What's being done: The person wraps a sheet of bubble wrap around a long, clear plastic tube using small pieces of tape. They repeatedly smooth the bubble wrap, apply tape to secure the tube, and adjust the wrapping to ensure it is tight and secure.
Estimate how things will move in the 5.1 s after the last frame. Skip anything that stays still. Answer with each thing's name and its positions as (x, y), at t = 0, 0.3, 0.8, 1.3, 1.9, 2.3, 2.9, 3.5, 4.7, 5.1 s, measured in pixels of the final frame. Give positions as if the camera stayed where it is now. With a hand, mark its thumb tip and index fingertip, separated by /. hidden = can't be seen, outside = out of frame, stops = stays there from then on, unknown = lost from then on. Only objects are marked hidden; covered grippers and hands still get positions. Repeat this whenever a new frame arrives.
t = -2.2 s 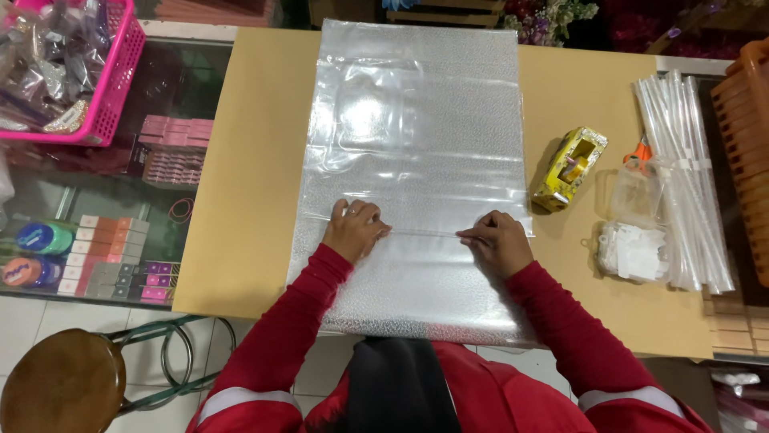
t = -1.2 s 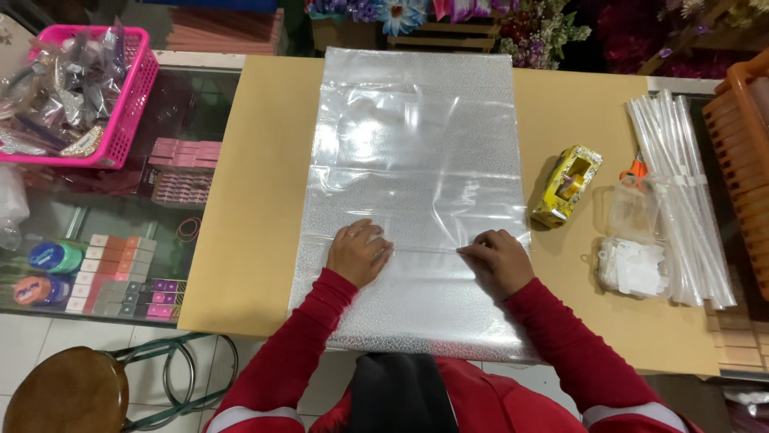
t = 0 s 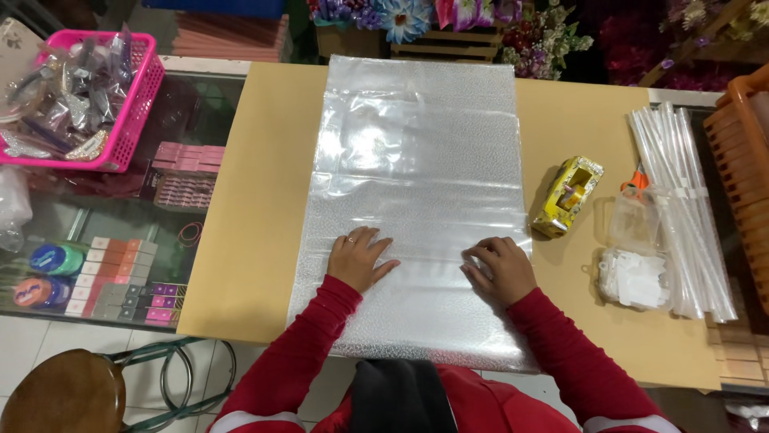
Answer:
left hand: (396, 260)/(390, 240) (395, 261)/(388, 242) (394, 261)/(385, 254) (392, 273)/(379, 257) (405, 278)/(396, 253) (386, 265)/(379, 267) (383, 258)/(375, 256) (380, 268)/(382, 265) (375, 257)/(372, 256) (369, 259)/(368, 259)
right hand: (467, 266)/(467, 254) (466, 265)/(467, 255) (472, 265)/(473, 261) (467, 276)/(473, 269) (455, 275)/(462, 259) (466, 267)/(470, 266) stops

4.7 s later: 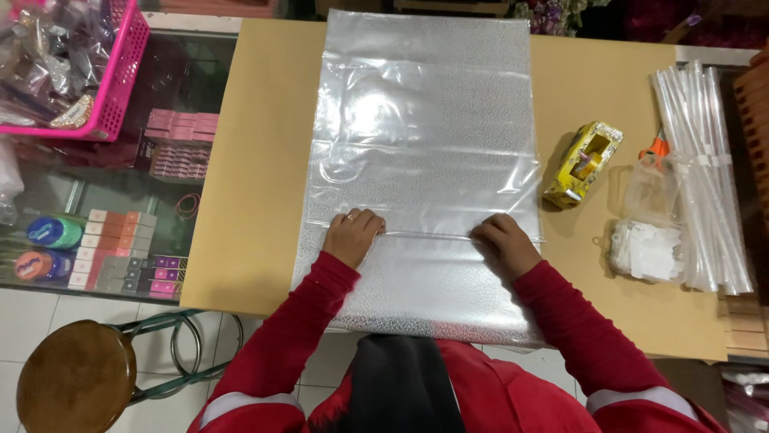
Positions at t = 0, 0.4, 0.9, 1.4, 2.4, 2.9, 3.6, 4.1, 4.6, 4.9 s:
clear dotted plastic wrapping sheet: (424, 154) (423, 153) (424, 152) (421, 151) (424, 147) (425, 141) (425, 133) (426, 127) (424, 118) (426, 113)
left hand: (379, 228)/(376, 227) (373, 230)/(372, 230) (373, 223)/(368, 225) (377, 219)/(364, 222) (374, 212)/(360, 213) (364, 204)/(355, 205) (377, 199)/(361, 193) (379, 187)/(367, 178) (385, 176)/(371, 164) (384, 158)/(372, 152)
right hand: (474, 241)/(472, 235) (475, 238)/(475, 233) (479, 231)/(480, 227) (477, 233)/(483, 231) (490, 220)/(492, 213) (496, 216)/(494, 208) (497, 199)/(503, 197) (495, 187)/(501, 187) (492, 178)/(495, 171) (489, 168)/(492, 155)

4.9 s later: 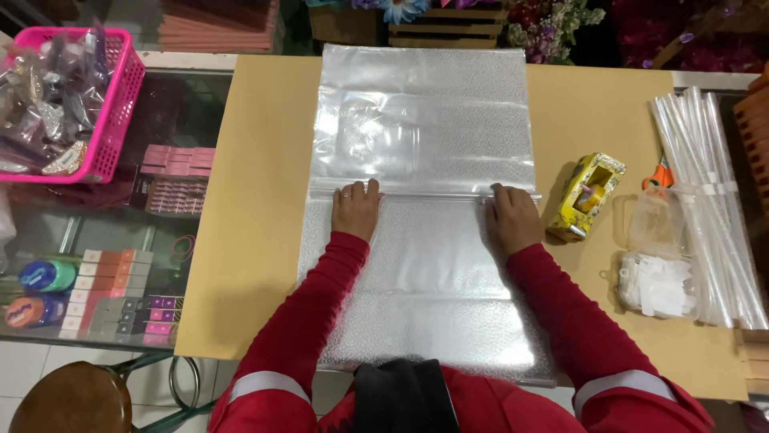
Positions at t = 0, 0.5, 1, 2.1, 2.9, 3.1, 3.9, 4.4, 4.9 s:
clear dotted plastic wrapping sheet: (423, 148) (423, 142) (421, 216) (420, 210) (418, 211) (419, 207) (431, 226) (468, 241) (468, 229)
left hand: (381, 193)/(369, 188) (379, 188)/(369, 177) (372, 246)/(364, 239) (373, 241)/(365, 232) (375, 235)/(364, 232) (376, 234)/(370, 224) (399, 230)/(379, 227) (415, 249)/(403, 244) (427, 244)/(410, 242)
right hand: (488, 203)/(491, 190) (488, 190)/(489, 174) (498, 258)/(494, 252) (495, 247)/(496, 241) (478, 234)/(486, 228) (489, 221)/(492, 217) (572, 197)/(577, 199) (654, 212)/(595, 206) (652, 190)/(629, 195)

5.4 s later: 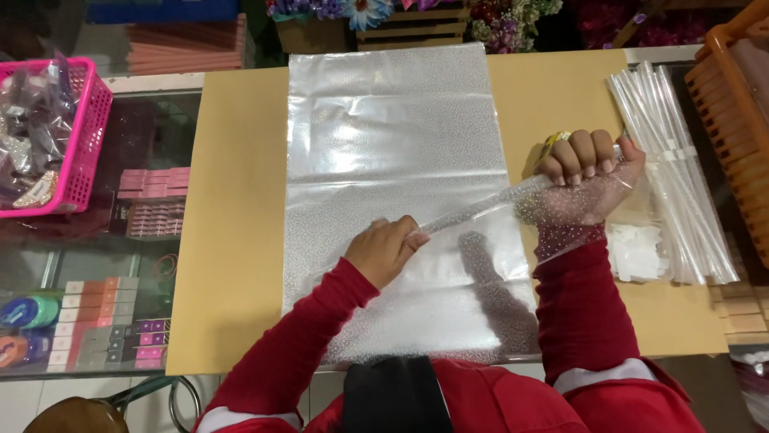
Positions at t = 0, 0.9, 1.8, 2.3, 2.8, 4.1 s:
clear dotted plastic wrapping sheet: (454, 218) (424, 225) (430, 229) (432, 230) (431, 234) (389, 218)
left hand: (425, 240)/(408, 242) (410, 239)/(388, 236) (401, 242)/(377, 251) (395, 242)/(369, 235) (398, 272)/(376, 257) (382, 231)/(359, 224)
right hand: (620, 141)/(605, 173) (458, 213)/(474, 194) (464, 223)/(486, 209) (468, 232)/(489, 212) (466, 230)/(494, 213) (526, 176)/(530, 176)

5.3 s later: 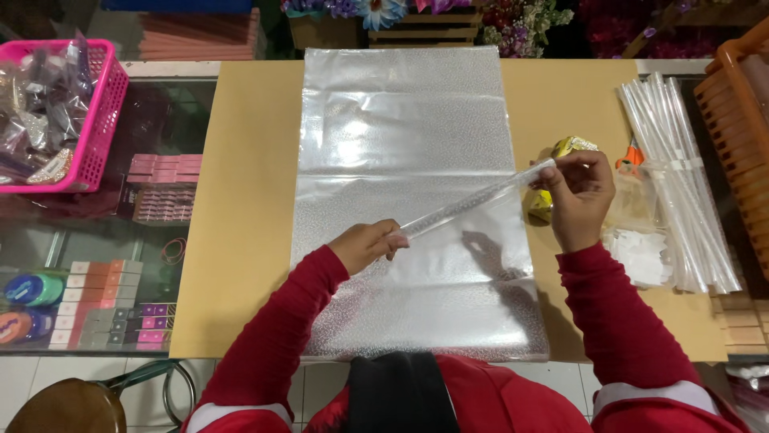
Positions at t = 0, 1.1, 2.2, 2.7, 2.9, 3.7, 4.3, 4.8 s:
clear dotted plastic wrapping sheet: (419, 227) (410, 167) (323, 167) (337, 181) (343, 186) (324, 171) (328, 178) (340, 189)
left hand: (406, 241)/(397, 248) (389, 209)/(393, 183) (296, 151)/(314, 157) (307, 161)/(321, 163) (314, 165)/(325, 168) (299, 153)/(316, 157) (311, 163)/(325, 165) (325, 172)/(340, 170)
right hand: (547, 166)/(563, 161) (579, 149)/(581, 124) (508, 213)/(493, 226) (508, 213)/(486, 228) (515, 217)/(495, 231) (525, 223)/(507, 232) (485, 236)/(459, 245) (421, 333)/(422, 302)

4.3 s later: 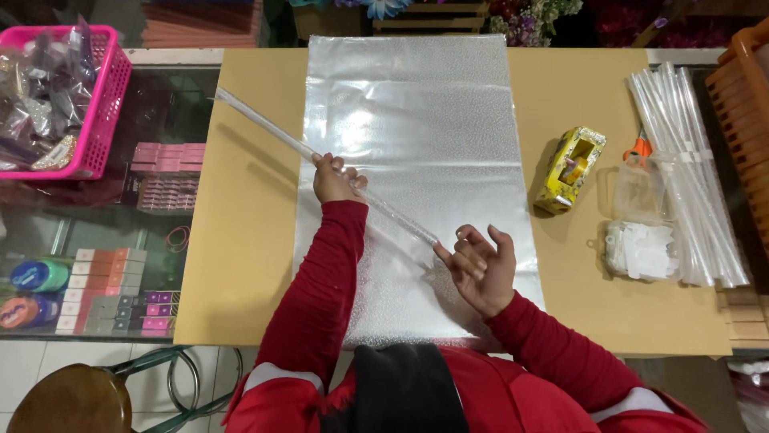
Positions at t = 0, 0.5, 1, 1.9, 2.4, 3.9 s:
clear dotted plastic wrapping sheet: (333, 170) (344, 181) (349, 162) (440, 232) (434, 215) (449, 232)
left hand: (316, 155)/(330, 157) (329, 164)/(345, 162) (340, 146)/(353, 147) (419, 248)/(422, 258) (428, 229)/(417, 215) (440, 246)/(432, 244)
right hand: (490, 230)/(463, 238) (424, 325)/(426, 295) (427, 321)/(425, 296) (562, 162)/(579, 133) (555, 159)/(581, 140) (622, 253)/(638, 261)

